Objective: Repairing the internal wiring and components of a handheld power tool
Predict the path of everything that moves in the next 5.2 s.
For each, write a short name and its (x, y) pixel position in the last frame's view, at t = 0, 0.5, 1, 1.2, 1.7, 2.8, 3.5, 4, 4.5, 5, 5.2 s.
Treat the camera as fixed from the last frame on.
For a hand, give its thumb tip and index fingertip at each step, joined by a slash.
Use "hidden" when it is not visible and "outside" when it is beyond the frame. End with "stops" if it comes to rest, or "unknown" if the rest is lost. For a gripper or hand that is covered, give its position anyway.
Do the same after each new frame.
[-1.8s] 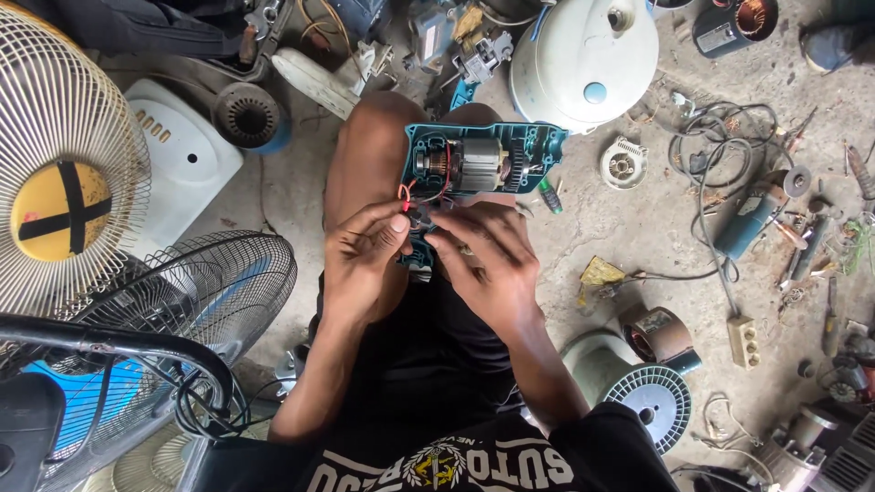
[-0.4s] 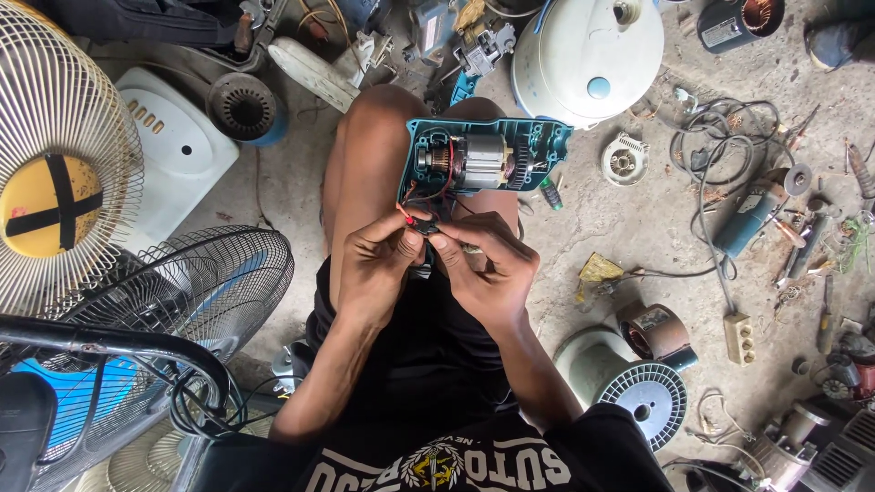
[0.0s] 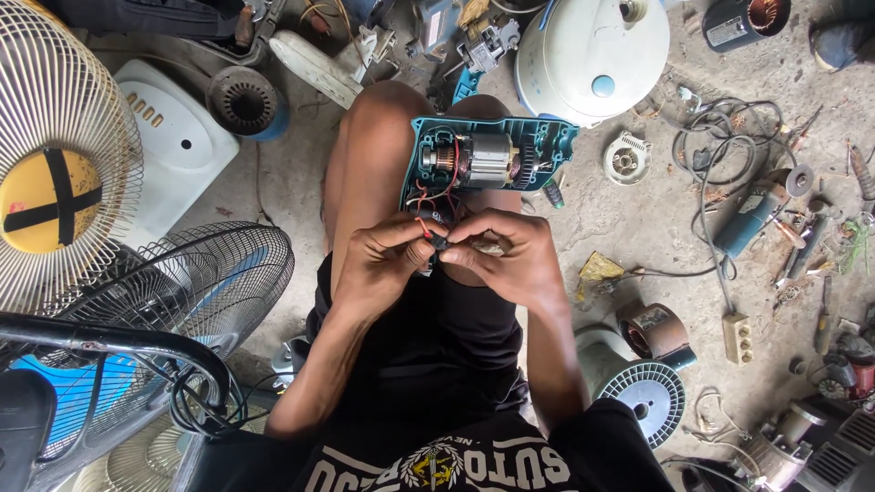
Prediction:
open teal power tool housing with motor and wiring: (484, 159) (483, 159) (479, 159) (479, 162) (478, 164) (454, 166) (451, 158) (452, 161) (458, 163) stops
left hand: (436, 242)/(442, 228) (438, 250)/(445, 238) (423, 242)/(433, 229) (430, 241)/(432, 222) (423, 230)/(422, 225) (432, 224)/(417, 199) (409, 220)/(401, 203) (428, 226)/(408, 195) (410, 219)/(397, 198) (419, 244)/(403, 208) (423, 243)/(408, 207)
right hand: (442, 255)/(451, 241) (435, 259)/(439, 237) (448, 232)/(455, 216) (441, 238)/(454, 213) (412, 237)/(432, 218) (430, 190)/(427, 172) (436, 196)/(433, 202) (434, 207)/(434, 203) (434, 211)/(438, 204) (423, 233)/(420, 230) (428, 242)/(419, 245)

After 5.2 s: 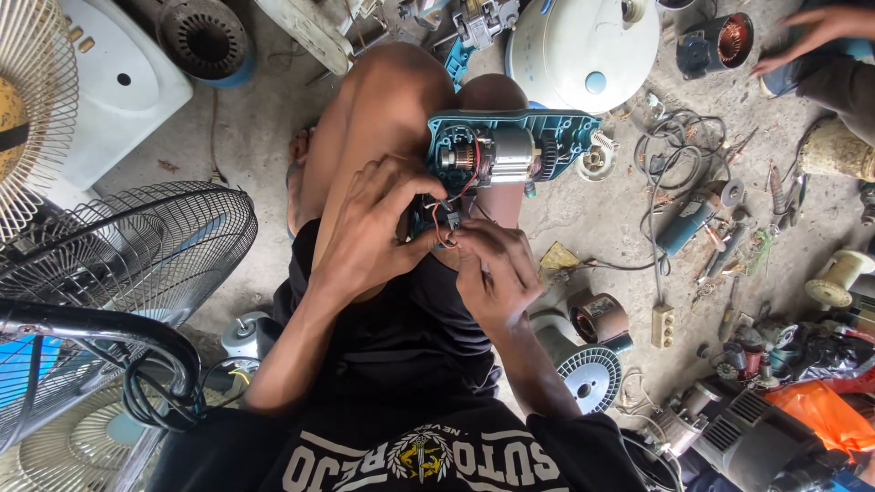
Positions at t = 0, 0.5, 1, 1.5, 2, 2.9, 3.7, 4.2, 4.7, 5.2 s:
open teal power tool housing with motor and wiring: (505, 153) (507, 153) (511, 153) (516, 157) (526, 157) (558, 173) (548, 162) (521, 159) (513, 152) (508, 152)
left hand: (449, 231)/(446, 191) (457, 227)/(456, 197) (457, 227)/(447, 206) (465, 227)/(471, 208) (466, 229)/(466, 214) (500, 234)/(501, 226) (466, 193)/(483, 189) (451, 190)/(450, 189) (446, 188)/(438, 193) (448, 185)/(433, 183)
right hand: (461, 231)/(454, 234) (460, 228)/(441, 240) (464, 236)/(466, 234) (466, 236)/(490, 201) (487, 234)/(486, 234) (527, 243)/(518, 232) (515, 222)/(515, 203) (491, 205)/(484, 184) (481, 179)/(479, 185) (477, 184)/(477, 187)

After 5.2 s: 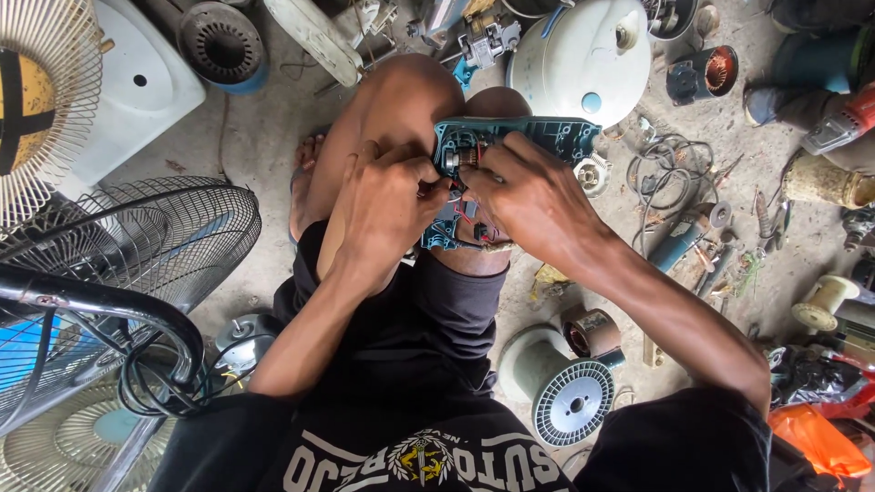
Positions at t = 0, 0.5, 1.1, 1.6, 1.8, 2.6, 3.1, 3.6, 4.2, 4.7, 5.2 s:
open teal power tool housing with motor and wiring: (509, 150) (509, 150) (503, 149) (503, 145) (501, 146) (508, 147) (519, 156) (551, 168) (552, 163) (554, 160) (559, 160)
left hand: (450, 182)/(437, 179) (445, 191)/(436, 194) (450, 222)/(448, 197) (462, 244)/(453, 181) (466, 251)/(450, 183) (454, 217)/(462, 173) (453, 188)/(445, 144) (514, 200)/(500, 158) (504, 191)/(483, 165) (495, 204)/(503, 167) (508, 197)/(514, 169)
right hand: (479, 179)/(479, 183) (483, 179)/(478, 185) (466, 179)/(462, 187) (468, 169)/(463, 179) (467, 166)/(462, 176) (460, 168)/(472, 176) (563, 143)/(580, 103) (611, 159)/(589, 119) (621, 153)/(590, 119) (620, 141)/(587, 112) (620, 140)/(589, 110)

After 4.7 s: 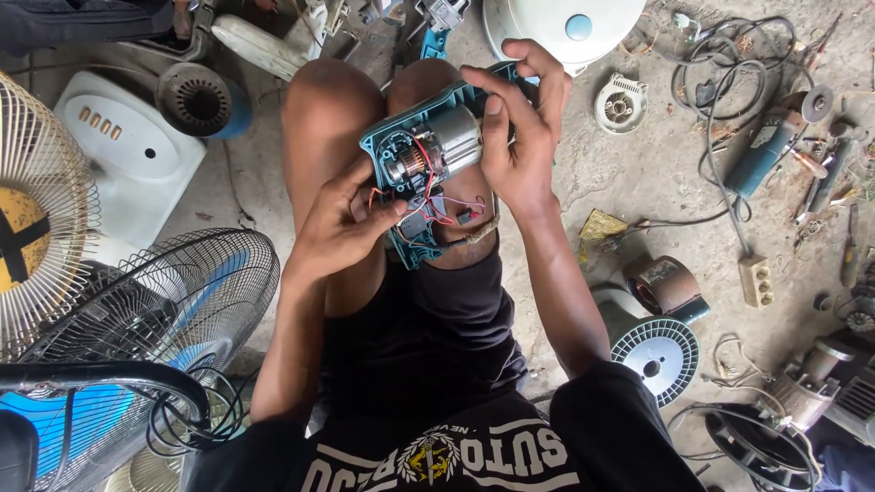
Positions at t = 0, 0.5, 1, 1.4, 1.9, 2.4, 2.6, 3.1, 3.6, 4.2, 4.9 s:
open teal power tool housing with motor and wiring: (448, 139) (449, 139) (468, 144) (464, 150) (465, 150) (448, 154) (447, 149) (433, 156) (425, 157) (426, 158) (457, 161)
left hand: (407, 204)/(408, 160) (403, 198)/(412, 161) (428, 216)/(414, 156) (434, 188)/(427, 139) (426, 178)/(421, 133) (421, 167)/(418, 131) (420, 161)/(421, 130) (409, 181)/(399, 136) (396, 183)/(397, 179) (379, 164)/(380, 161) (440, 191)/(409, 159)
right hand: (497, 101)/(464, 72) (500, 98)/(468, 69) (475, 166)/(494, 78) (473, 178)/(448, 109) (458, 182)/(461, 107) (427, 177)/(424, 96) (456, 182)/(426, 91) (445, 173)/(415, 88) (443, 163)/(401, 94) (422, 178)/(388, 86) (449, 194)/(454, 135)

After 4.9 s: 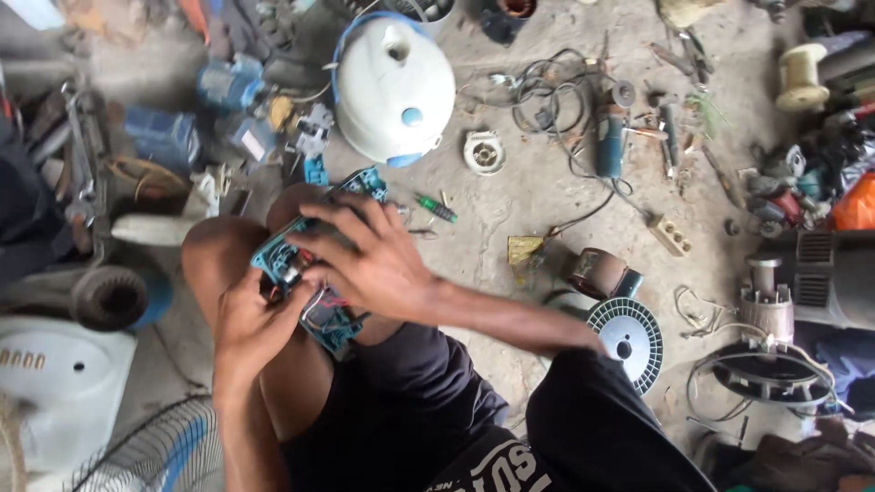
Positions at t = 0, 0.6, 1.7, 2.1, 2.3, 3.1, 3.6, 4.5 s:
open teal power tool housing with motor and wiring: (314, 253) (317, 227) (277, 219) (251, 245) (249, 251) (249, 248) (258, 248) (258, 247)
left hand: (318, 281)/(288, 266) (296, 278)/(284, 259) (321, 299)/(316, 292) (279, 314)/(267, 305) (280, 300)/(269, 287) (282, 303)/(258, 303) (291, 301)/(266, 301) (285, 290)/(261, 291)
right hand: (303, 280)/(288, 237) (329, 266)/(317, 228) (308, 291)/(307, 271) (300, 289)/(284, 285) (300, 286)/(285, 290) (304, 292)/(275, 280) (294, 290)/(290, 283) (308, 283)/(304, 286)

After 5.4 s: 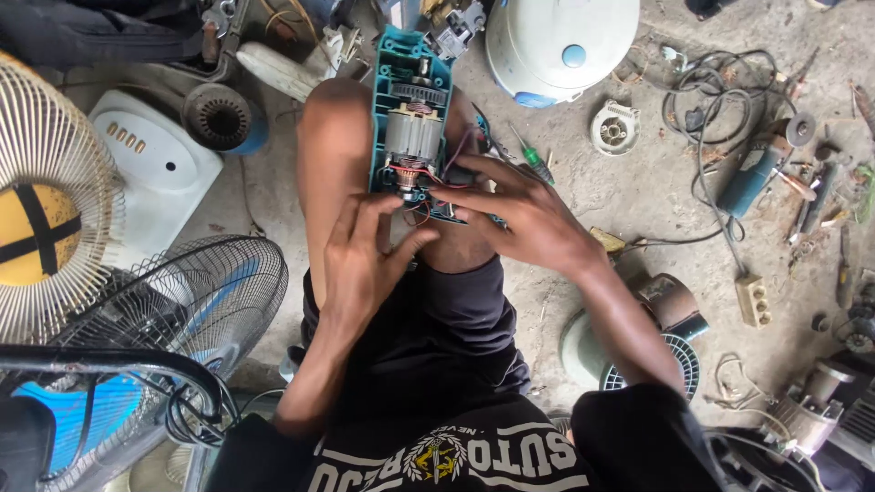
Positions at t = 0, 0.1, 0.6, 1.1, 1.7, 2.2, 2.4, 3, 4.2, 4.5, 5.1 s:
left hand: (435, 229)/(399, 200) (441, 235)/(406, 203) (422, 211)/(433, 205) (400, 200)/(442, 193) (423, 202)/(422, 198) (422, 209)/(432, 199) (424, 208)/(433, 198) (419, 203)/(424, 200) (409, 208)/(426, 202) (407, 208)/(423, 204) (424, 208)/(423, 204)
right hand: (460, 208)/(433, 194) (461, 212)/(437, 195) (456, 207)/(441, 192) (457, 200)/(440, 190) (442, 204)/(422, 195) (451, 215)/(441, 200) (451, 215)/(441, 205) (440, 203)/(428, 193) (441, 195)/(432, 189) (431, 202)/(428, 189) (434, 212)/(435, 189)

